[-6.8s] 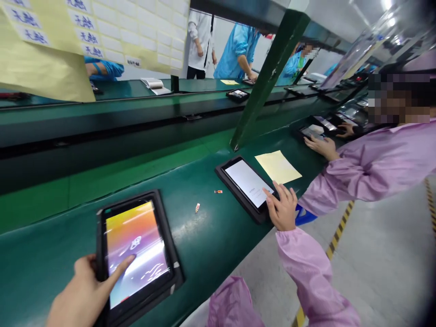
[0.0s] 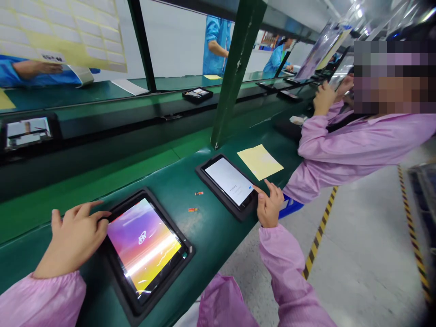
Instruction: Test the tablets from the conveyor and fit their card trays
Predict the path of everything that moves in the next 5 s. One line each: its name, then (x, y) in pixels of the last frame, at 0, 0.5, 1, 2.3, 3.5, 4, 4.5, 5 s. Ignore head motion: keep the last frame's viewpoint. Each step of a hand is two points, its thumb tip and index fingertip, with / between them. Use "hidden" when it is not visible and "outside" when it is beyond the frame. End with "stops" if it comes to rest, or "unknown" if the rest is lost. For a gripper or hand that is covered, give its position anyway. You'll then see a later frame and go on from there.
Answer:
tablet with purple-orange wallpaper: (143, 243) (143, 244) (143, 245) (132, 256) (21, 303) outside outside (28, 286)
black foam tray: (146, 254) (146, 254) (146, 254) (147, 266) (129, 283) stops
small card tray with orange card: (193, 210) (193, 210) (193, 210) (193, 210) (37, 242) (33, 252) (40, 250) (44, 219)
left hand: (103, 215)/(108, 214) (104, 210)/(108, 216) (100, 214)/(108, 215) (101, 212)/(106, 213) outside outside outside outside/(15, 226)
right hand: (261, 194)/(253, 186) (258, 194)/(251, 187) (256, 195)/(250, 187) (162, 298)/(177, 232) outside outside/(0, 273) (1, 274)/(16, 277) (21, 236)/(15, 214)

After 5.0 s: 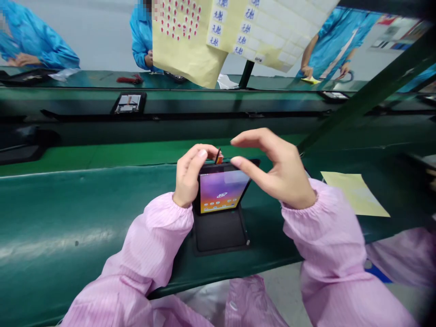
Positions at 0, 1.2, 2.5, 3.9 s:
tablet with purple-orange wallpaper: (221, 189) (212, 181) (212, 181) (211, 178)
small card tray with orange card: (219, 157) (203, 144) (202, 143) (196, 144)
left hand: (204, 149)/(218, 155) (187, 152)/(215, 156) (186, 152)/(216, 157) (183, 154)/(207, 156)
right hand: (235, 161)/(234, 147) (198, 196)/(203, 172) (204, 194)/(209, 172) (179, 220)/(202, 193)

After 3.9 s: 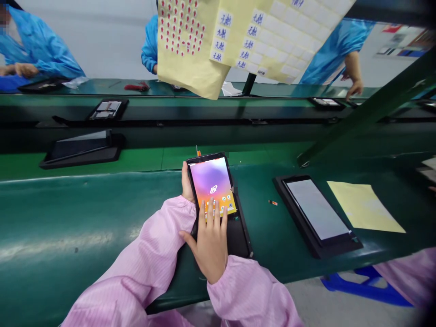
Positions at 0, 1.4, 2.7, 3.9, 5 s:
tablet with purple-orange wallpaper: (213, 187) (186, 197) (191, 211) (210, 217) (238, 135)
black foam tray: (230, 232) (230, 232) (230, 232) (214, 225) (240, 141)
dark-screen tablet on foam tray: (83, 148) (83, 148) (83, 148) (83, 148) (162, 143)
small card tray with orange card: (198, 153) (215, 167) (262, 167) (272, 210) (272, 210)
left hand: (185, 163)/(209, 165) (195, 174)/(206, 158) (196, 176)/(207, 178) (200, 202)/(186, 182) (151, 142)/(145, 147)
right hand: (179, 230)/(203, 202) (225, 175)/(223, 172) (272, 161)/(272, 167) (231, 262)/(247, 224) (189, 149)/(193, 145)

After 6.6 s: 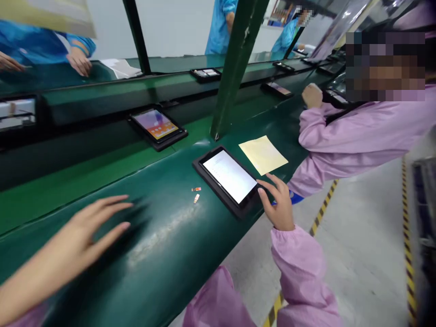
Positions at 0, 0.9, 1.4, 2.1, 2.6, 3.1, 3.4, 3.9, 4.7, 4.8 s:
left hand: (141, 226)/(147, 208) (205, 229)/(210, 227) stops
right hand: (260, 191)/(257, 183) (253, 205)/(248, 191) (276, 198)/(266, 185) (259, 192)/(254, 182) (262, 192)/(259, 179) (258, 192)/(255, 181) (257, 193)/(255, 181) (256, 193)/(254, 181) (257, 196)/(260, 181) (257, 196)/(260, 179)

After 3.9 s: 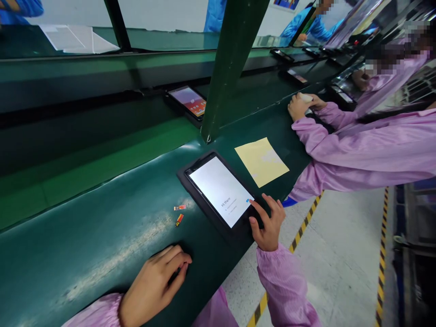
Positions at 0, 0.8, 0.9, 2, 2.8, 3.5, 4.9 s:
white-screen tablet on foam tray: (221, 192) (221, 192) (221, 192) (222, 194) (222, 190) (244, 164) (247, 162)
right hand: (251, 215)/(250, 200) (253, 221)/(257, 202) (252, 221)/(258, 200) (229, 245)/(261, 199) (228, 238)/(268, 197) (253, 195)/(283, 168) (203, 237)/(196, 225)

